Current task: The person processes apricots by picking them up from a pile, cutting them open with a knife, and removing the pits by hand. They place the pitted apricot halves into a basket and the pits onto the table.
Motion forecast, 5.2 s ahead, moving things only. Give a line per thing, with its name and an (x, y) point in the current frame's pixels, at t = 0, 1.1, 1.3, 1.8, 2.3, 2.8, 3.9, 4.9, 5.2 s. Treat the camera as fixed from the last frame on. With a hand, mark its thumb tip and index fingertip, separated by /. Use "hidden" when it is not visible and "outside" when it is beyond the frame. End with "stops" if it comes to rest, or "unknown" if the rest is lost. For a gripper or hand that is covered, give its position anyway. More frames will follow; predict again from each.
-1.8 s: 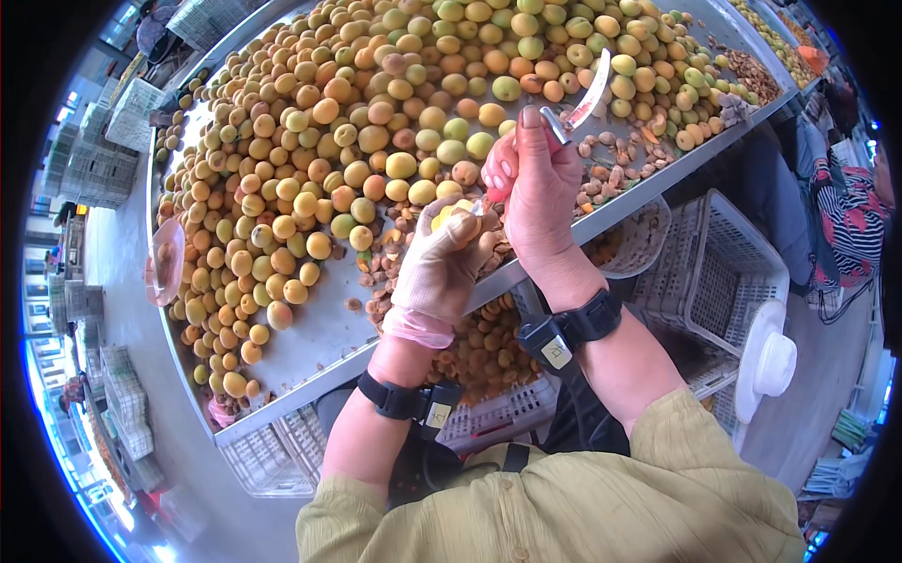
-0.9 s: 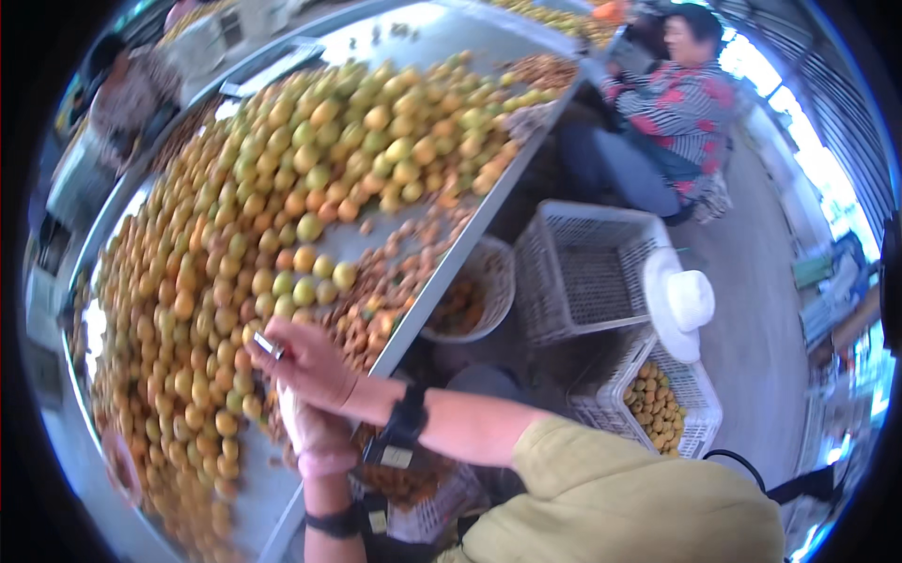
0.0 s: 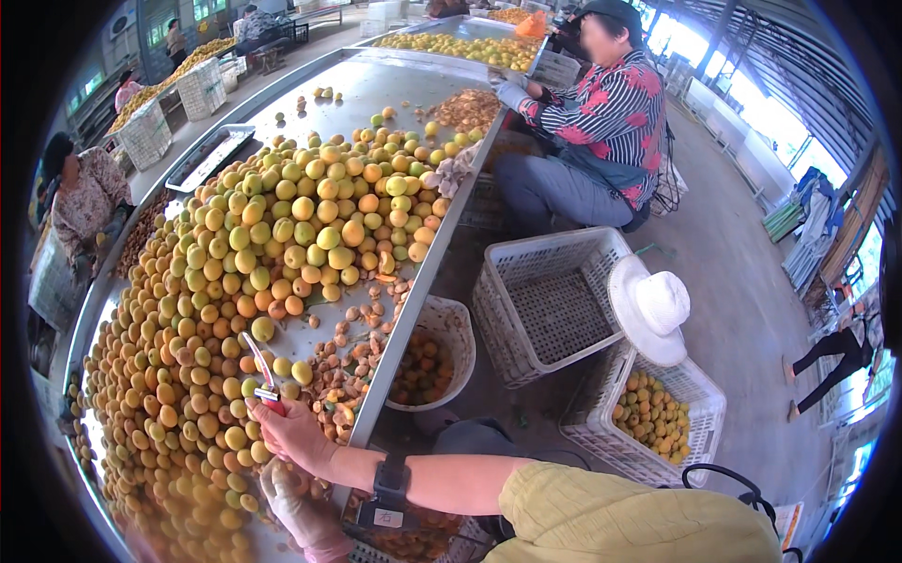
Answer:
curved knife with red handle: (268, 388) (263, 404) (273, 379) (265, 446) (264, 379) (334, 380) (228, 455) (249, 402) (255, 469)
cut orange apricot: hidden (303, 475) (295, 471) (273, 479) (309, 511) (331, 548) (297, 527) (267, 507) (254, 501)
left hand: (272, 469)/(281, 459) (316, 467)/(294, 445) (272, 455)/(277, 448) (232, 469)/(259, 455) (305, 505)/(310, 486) (323, 545)/(332, 527) (310, 535)/(303, 509) (237, 499)/(253, 485) (216, 502)/(234, 475)
right hand: (249, 402)/(260, 421) (240, 412)/(272, 438) (253, 381)/(272, 416) (258, 467)/(264, 448) (258, 409)/(264, 404) (311, 406)/(323, 400) (237, 499)/(198, 435) (252, 447)/(236, 393) (261, 505)/(248, 474)

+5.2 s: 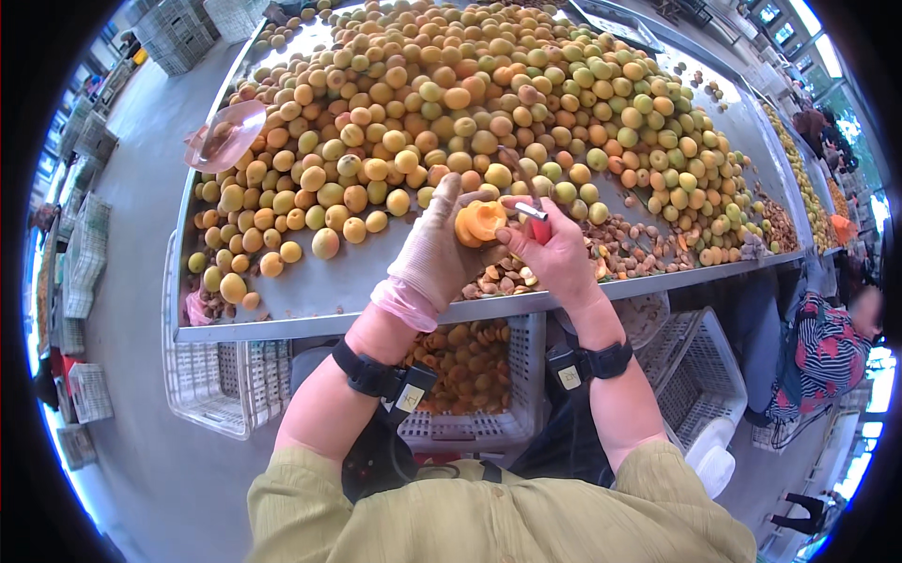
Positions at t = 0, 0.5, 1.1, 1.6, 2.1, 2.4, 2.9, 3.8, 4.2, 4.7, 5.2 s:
curved knife with red handle: (533, 213) (701, 209) (754, 251) (545, 178) (330, 241) (343, 221) (575, 193) (692, 238) (555, 221) (560, 232) (550, 228)
cut orange apricot: (481, 222) (527, 330) hidden hidden hidden hidden hidden hidden hidden hidden hidden
yellow-green apricot with blush: (326, 243) (326, 243) (326, 243) (326, 243) (328, 246) (330, 227) (532, 198) (509, 195) (498, 182) (503, 192) (503, 189)
left hand: (448, 181)/(488, 190) (534, 343)/(544, 330) (537, 393)/(552, 363) (527, 448)/(537, 423) (478, 463)/(495, 435) (455, 449)/(469, 423) (522, 203)/(524, 180) (525, 211)/(510, 173) (514, 196)/(499, 164) (515, 216)/(505, 169) (523, 212)/(506, 170)
right hand: (496, 233)/(507, 205) (693, 187)/(681, 189) (745, 226)/(727, 240) (517, 199)/(519, 191) (341, 250)/(324, 235) (339, 247)/(335, 213) (538, 221)/(532, 195) (703, 228)/(680, 232) (545, 230)/(551, 248) (551, 241)/(567, 250) (538, 240)/(549, 250)

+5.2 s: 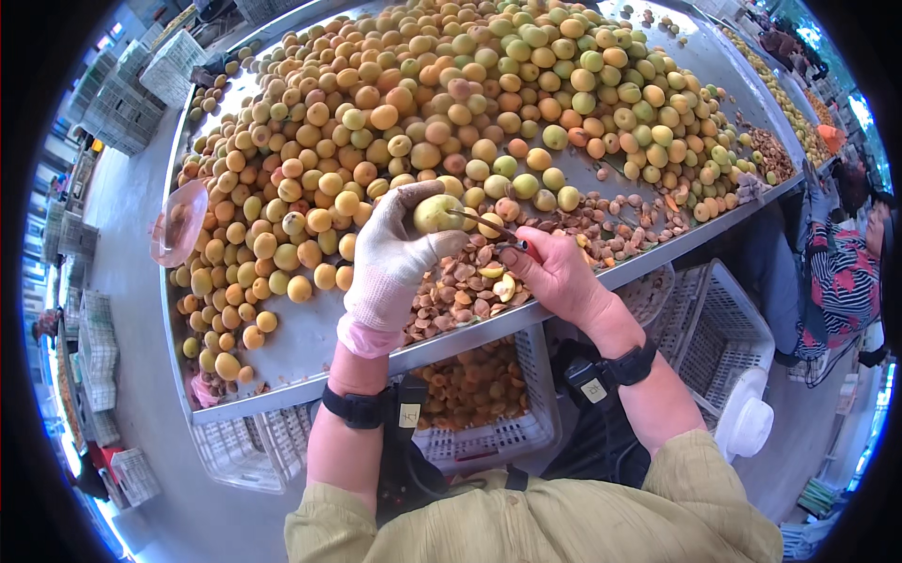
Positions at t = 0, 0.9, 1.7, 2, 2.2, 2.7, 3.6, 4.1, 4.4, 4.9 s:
curved knife with red handle: (510, 238) (489, 246) (491, 240) (487, 239) (482, 244) (475, 248) (475, 222) (461, 225) (455, 230) (445, 211)
yellow-green apricot with blush: (438, 217) (451, 220) (460, 219) (457, 219) (449, 212) (448, 208) hidden hidden hidden hidden
left hand: (466, 238)/(442, 189) (442, 220)/(463, 192) (448, 210)/(471, 196) (453, 217)/(457, 200) (437, 210)/(459, 195) (418, 207)/(460, 201) (432, 215)/(430, 210) (457, 228)/(451, 241) (455, 239)/(454, 254) (436, 217)/(441, 211)
right hand: (496, 257)/(517, 260) (475, 260)/(488, 271) (479, 254)/(484, 261) (476, 259)/(484, 263) (471, 264)/(482, 266) (465, 270)/(479, 264) (460, 227)/(468, 241) (456, 228)/(426, 239) (460, 229)/(421, 264) (444, 229)/(440, 238)

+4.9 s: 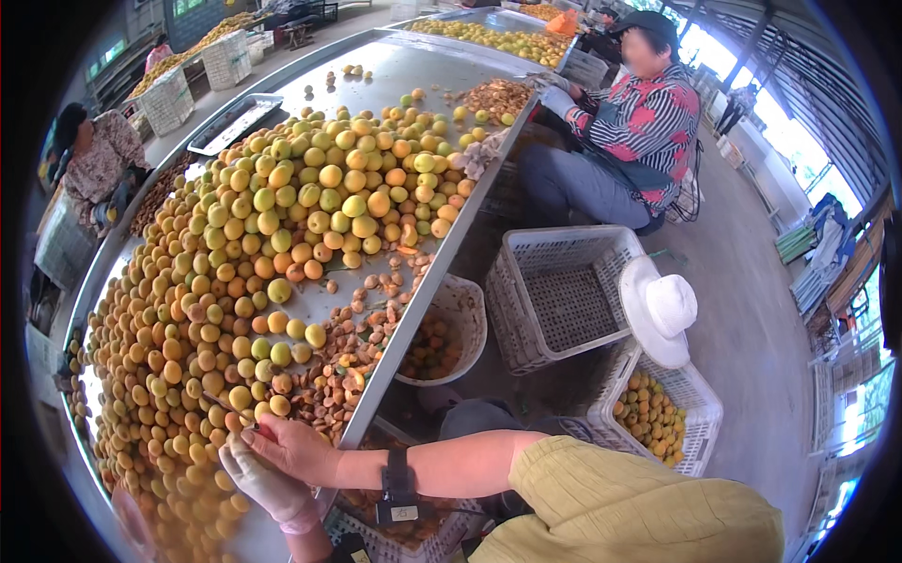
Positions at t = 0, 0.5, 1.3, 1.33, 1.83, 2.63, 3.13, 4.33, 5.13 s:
curved knife with red handle: (245, 419) (249, 427) (249, 426) (248, 427) (244, 426) (260, 427) (260, 432) (248, 439) (249, 422)
yellow-green apricot with blush: hidden hidden hidden hidden (251, 451) (225, 434) (228, 438) (250, 451) hidden
left hand: (235, 436)/(238, 427) (245, 439)/(255, 459) (245, 440)/(255, 458) (246, 442)/(256, 459) (205, 444)/(232, 430) (206, 450)/(219, 411) (214, 450)/(221, 415) (216, 446)/(230, 424) (253, 437)/(255, 453)
right hand: (252, 435)/(261, 437) (250, 432)/(252, 455) (248, 437)/(252, 457) (249, 438)/(254, 459) (244, 449)/(249, 441) (259, 441)/(286, 444) (259, 449)/(279, 448) (249, 464)/(252, 430) (251, 426)/(261, 457)

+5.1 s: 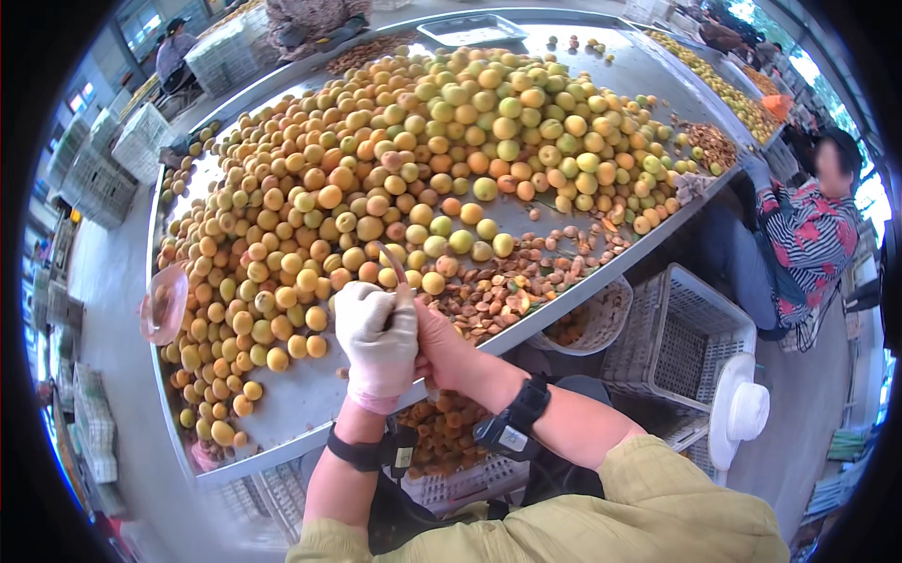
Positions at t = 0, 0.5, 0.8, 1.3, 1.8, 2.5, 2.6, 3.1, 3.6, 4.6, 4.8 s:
curved knife with red handle: (402, 280) (396, 274) (438, 259) (430, 263) (432, 259) (434, 253) (422, 260) (418, 275) (397, 293) (386, 303) (406, 285)
yellow-green apricot with blush: hidden hidden hidden hidden hidden (406, 281) (402, 286) (384, 285) (360, 272) (355, 287) (345, 282)
left hand: (406, 294)/(401, 310) (429, 309)/(418, 325) (425, 288)/(408, 297) (407, 284)/(402, 312) (427, 293)/(420, 311) (391, 287)/(404, 259) (381, 285)/(394, 256) (350, 280)/(390, 266) (325, 276)/(372, 253) (338, 289)/(368, 271) (332, 290)/(358, 270)
right hand: (404, 284)/(385, 318) (418, 299)/(405, 331) (438, 278)/(413, 287) (424, 279)/(406, 283) (425, 291)/(411, 313) (399, 293)/(429, 261) (394, 310)/(419, 263) (394, 308)/(417, 273) (392, 309)/(399, 325) (383, 320)/(393, 316) (403, 303)/(411, 307)

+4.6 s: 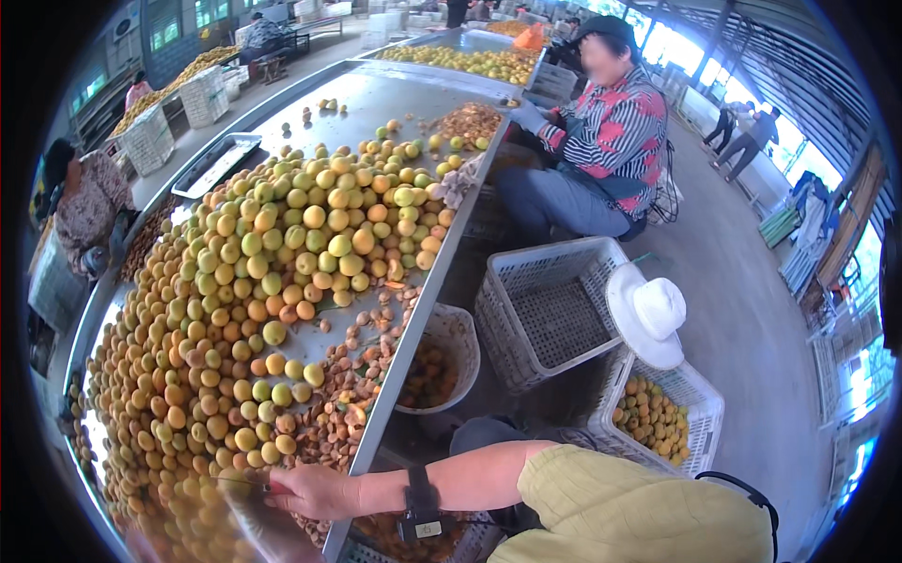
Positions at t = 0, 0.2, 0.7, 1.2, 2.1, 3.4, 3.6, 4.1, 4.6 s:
curved knife with red handle: (262, 486) (263, 465) (262, 440) (266, 477) (258, 448) (253, 444) (244, 451) (252, 474) (260, 489)
yellow-green apricot with blush: (235, 486) (228, 484) hidden hidden hidden (268, 473) (260, 489) (225, 496) (225, 492)
left hand: (226, 496)/(235, 467) (225, 498)/(231, 468) (276, 486)/(263, 457) (239, 493)/(246, 477) (253, 468)/(259, 483) (281, 493)/(243, 456) (271, 499)/(244, 459) (218, 509)/(217, 477) (211, 508)/(220, 471)
right hand: (268, 501)/(276, 491) (269, 482)/(281, 477) (262, 455)/(281, 466) (255, 490)/(269, 480) (257, 459)/(266, 477) (261, 441)/(276, 475) (248, 460)/(256, 477) (252, 483)/(273, 492) (262, 505)/(278, 498)

